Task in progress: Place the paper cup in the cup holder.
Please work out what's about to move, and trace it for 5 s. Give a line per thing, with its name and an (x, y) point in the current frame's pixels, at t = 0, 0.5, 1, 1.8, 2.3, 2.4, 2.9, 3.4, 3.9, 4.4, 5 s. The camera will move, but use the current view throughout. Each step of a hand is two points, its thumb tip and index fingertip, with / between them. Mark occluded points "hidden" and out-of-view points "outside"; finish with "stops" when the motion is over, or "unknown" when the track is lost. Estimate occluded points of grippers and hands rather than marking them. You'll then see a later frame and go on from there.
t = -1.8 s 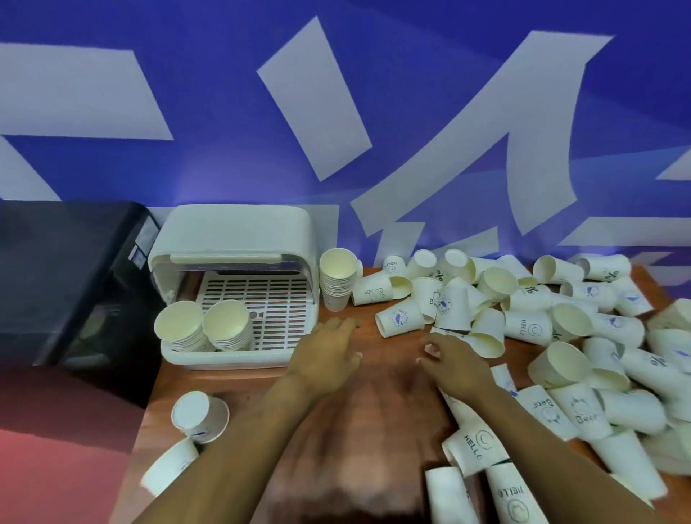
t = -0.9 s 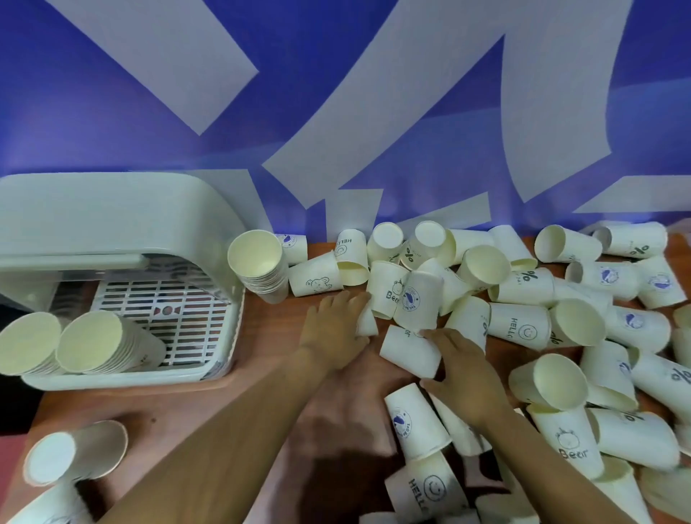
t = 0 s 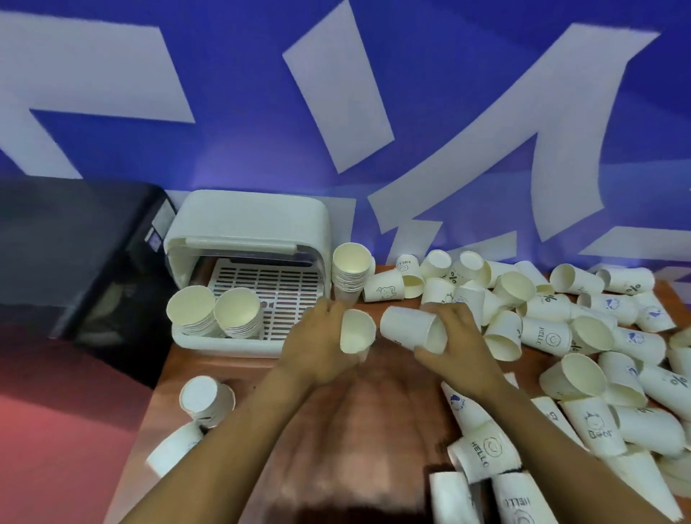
white paper cup with blue logo: (355, 332) (217, 320) (166, 284) (199, 301) (193, 304) stops
white printed paper cup: (413, 330) (300, 326) (235, 301) (230, 303) (236, 307) stops
white paper cup with blue logo: (175, 449) (175, 449) (175, 449) (175, 449) (175, 449) (175, 449) (175, 449) (175, 449) (186, 469) (186, 470) (183, 414)
white paper cup with blue logo: (207, 400) (207, 400) (207, 400) (207, 400) (207, 400) (207, 400) (207, 400) (207, 400) (206, 398) (216, 404) (262, 390)
left hand: (366, 351)/(350, 304) (221, 351)/(214, 290) (173, 307)/(158, 247) (198, 319)/(192, 267) (195, 348)/(188, 282) (186, 357)/(181, 291) (142, 414)/(162, 383) (145, 468)/(190, 416) (156, 473)/(202, 418) (168, 478)/(197, 423) (172, 443)/(186, 368)
right hand: (415, 352)/(420, 309) (289, 350)/(313, 291) (217, 324)/(243, 266) (211, 320)/(244, 277) (237, 337)/(259, 292) (239, 343)/(261, 299) (211, 392)/(232, 342) (192, 429)/(213, 374) (205, 423)/(219, 366) (206, 423)/(222, 387) (244, 381)/(276, 358)

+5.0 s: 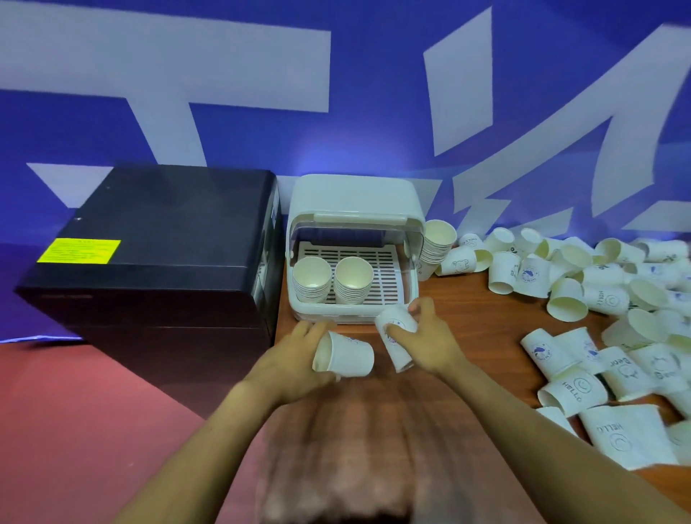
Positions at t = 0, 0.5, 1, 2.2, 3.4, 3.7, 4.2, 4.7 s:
white paper cup with blue logo: (343, 354) (329, 273) (310, 250) (321, 271) (313, 272) stops
white paper cup with blue logo: (398, 337) (391, 274) (357, 257) (356, 273) stops
white paper cup: (556, 421) (556, 421) (556, 421) (556, 421) (556, 421) (556, 421) (558, 444) (559, 436)
left hand: (341, 377)/(335, 319) (328, 286)/(322, 233) (314, 261)/(305, 216) (329, 287)/(318, 240) (507, 378)/(501, 334) (539, 410)/(564, 382) (537, 476)/(567, 437) (566, 458)/(559, 410)
right hand: (388, 327)/(407, 310) (385, 283)/(389, 260) (356, 275)/(367, 241) (354, 286)/(361, 244) (568, 391)/(556, 365) (613, 398)/(583, 366) (605, 391)/(572, 359) (604, 386)/(575, 354)

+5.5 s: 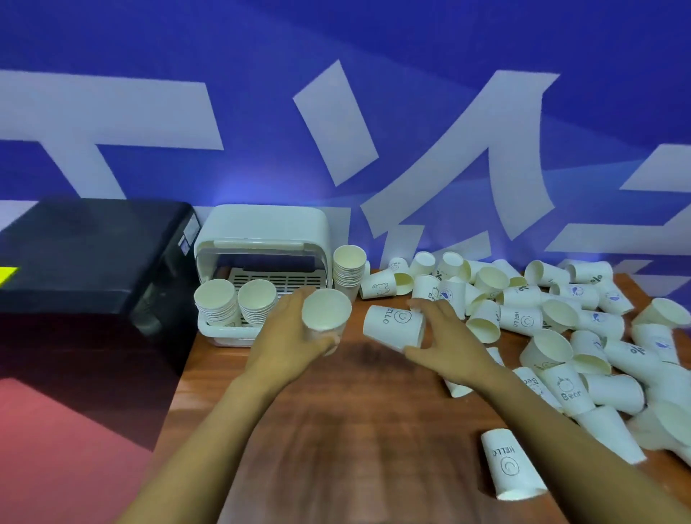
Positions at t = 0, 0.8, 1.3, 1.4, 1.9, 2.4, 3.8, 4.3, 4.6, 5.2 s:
white paper cup: (325, 317) (187, 291) (211, 280) (215, 284) (227, 294) (221, 293) (214, 293) stops
white HELLO smiley paper cup: (394, 327) (281, 312) (266, 288) (266, 291) (264, 302) (263, 301) (254, 296) stops
white paper cup with blue logo: (458, 384) (458, 384) (458, 384) (458, 384) (458, 384) (458, 384) (458, 384) (466, 376) (463, 379) (437, 337)
white paper cup with blue logo: (491, 358) (491, 358) (491, 358) (491, 358) (491, 358) (491, 358) (491, 358) (494, 370) (492, 371) (485, 335)
left hand: (339, 337)/(324, 293) (197, 304)/(182, 261) (213, 286)/(210, 249) (217, 289)/(214, 252) (228, 298)/(218, 267) (229, 301)/(221, 264) (432, 362)/(436, 333) (451, 376)/(480, 350) (447, 379)/(472, 355) (452, 354)/(433, 319)
right hand: (403, 348)/(405, 299) (245, 321)/(267, 280) (238, 293)/(253, 254) (237, 294)/(251, 259) (239, 300)/(257, 264) (254, 306)/(265, 274) (482, 354)/(483, 337) (488, 360)/(489, 340) (484, 360)/(489, 346) (478, 334)/(481, 306)

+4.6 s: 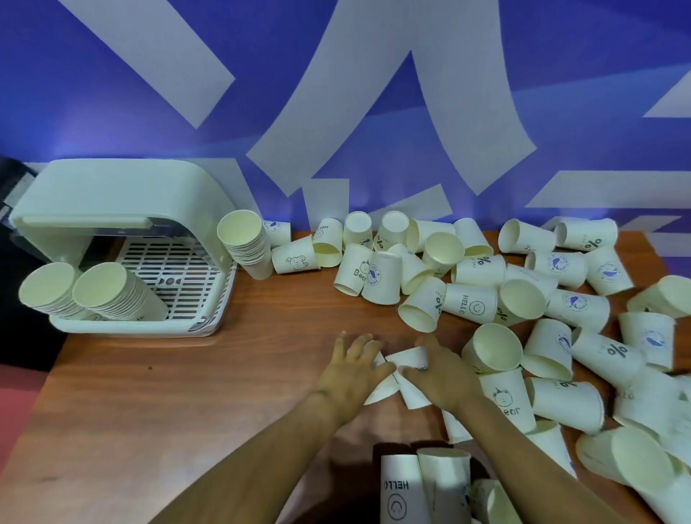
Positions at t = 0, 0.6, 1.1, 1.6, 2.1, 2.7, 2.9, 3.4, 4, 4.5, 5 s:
white paper cup with blue logo: (379, 380) (328, 345) (196, 333) (37, 346) outside outside (20, 270) (58, 284) (48, 282) stops
white paper cup with blue logo: (411, 376) (390, 345) (308, 342) (134, 351) (66, 330) (60, 272) (68, 274) (96, 288) (98, 283) stops
left hand: (353, 384)/(392, 353) (334, 374)/(323, 321) (203, 358)/(181, 294) (31, 371)/(21, 306) outside outside (22, 282)/(5, 243) (58, 309)/(46, 260) (69, 340)/(79, 286) (162, 348)/(170, 301) (302, 342)/(299, 300)
right hand: (402, 364)/(417, 342) (379, 344)/(394, 302) (305, 351)/(317, 288) (115, 372)/(149, 313) (48, 353)/(81, 290) (47, 294)/(67, 233) (47, 291)/(78, 235) (77, 315)/(117, 256) (113, 356)/(140, 306) (211, 363)/(235, 316) (357, 328)/(374, 293)

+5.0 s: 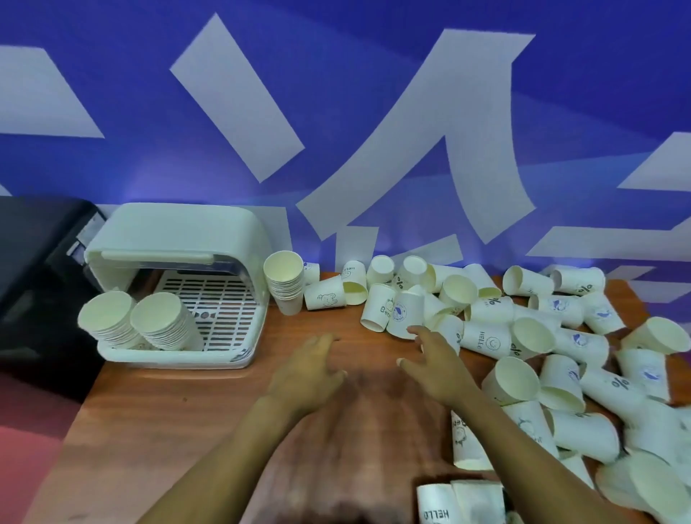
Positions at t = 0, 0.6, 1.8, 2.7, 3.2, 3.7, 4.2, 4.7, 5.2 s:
white Bear paper cup: (378, 307) (380, 304) (369, 332) (218, 371) (72, 349) (41, 295) (83, 296) (119, 312) (138, 313)
white paper cup with blue logo: (406, 314) (406, 312) (425, 314) (296, 342) (176, 346) (127, 303) (132, 303) (157, 314) (182, 314)
left hand: (349, 368)/(343, 331) (387, 311)/(368, 303) (374, 339)/(356, 323) (230, 370)/(211, 333) (56, 384)/(44, 320) (27, 320)/(9, 265) (78, 313)/(59, 266) (114, 332)/(101, 289) (135, 338)/(111, 311)
right hand: (396, 357)/(406, 326) (400, 324)/(420, 306) (416, 326)/(440, 294) (284, 353)/(306, 320) (145, 364)/(183, 309) (92, 323)/(124, 264) (104, 316)/(118, 265) (128, 333)/(158, 282) (144, 344)/(183, 306)

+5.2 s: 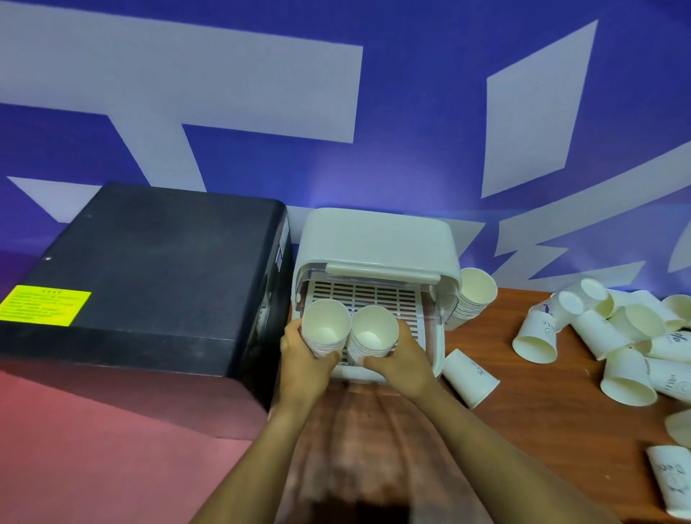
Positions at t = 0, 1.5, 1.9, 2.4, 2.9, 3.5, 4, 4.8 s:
stack of white paper cups: (325, 334) (331, 292) stops
stack of white paper cups: (370, 339) (400, 297) stops
white Bear paper cup: (470, 378) (470, 378) (470, 378) (470, 378) (478, 379) (456, 362) (466, 369) (463, 393)
white HELLO smiley paper cup: (538, 335) (538, 335) (538, 335) (538, 335) (538, 335) (537, 338) (538, 347) (535, 386)
left hand: (341, 354)/(309, 322) (361, 307)/(331, 285) (391, 361)/(387, 335) (467, 430)/(467, 398) (492, 400)/(500, 371) (496, 375)/(501, 362) (500, 377)/(513, 352) (522, 431)/(482, 366)
right hand: (358, 363)/(381, 322) (382, 308)/(407, 290) (423, 369)/(425, 353) (507, 419)/(506, 402) (577, 386)/(570, 370) (566, 345)/(534, 316) (559, 353)/(533, 327) (550, 413)/(548, 358)

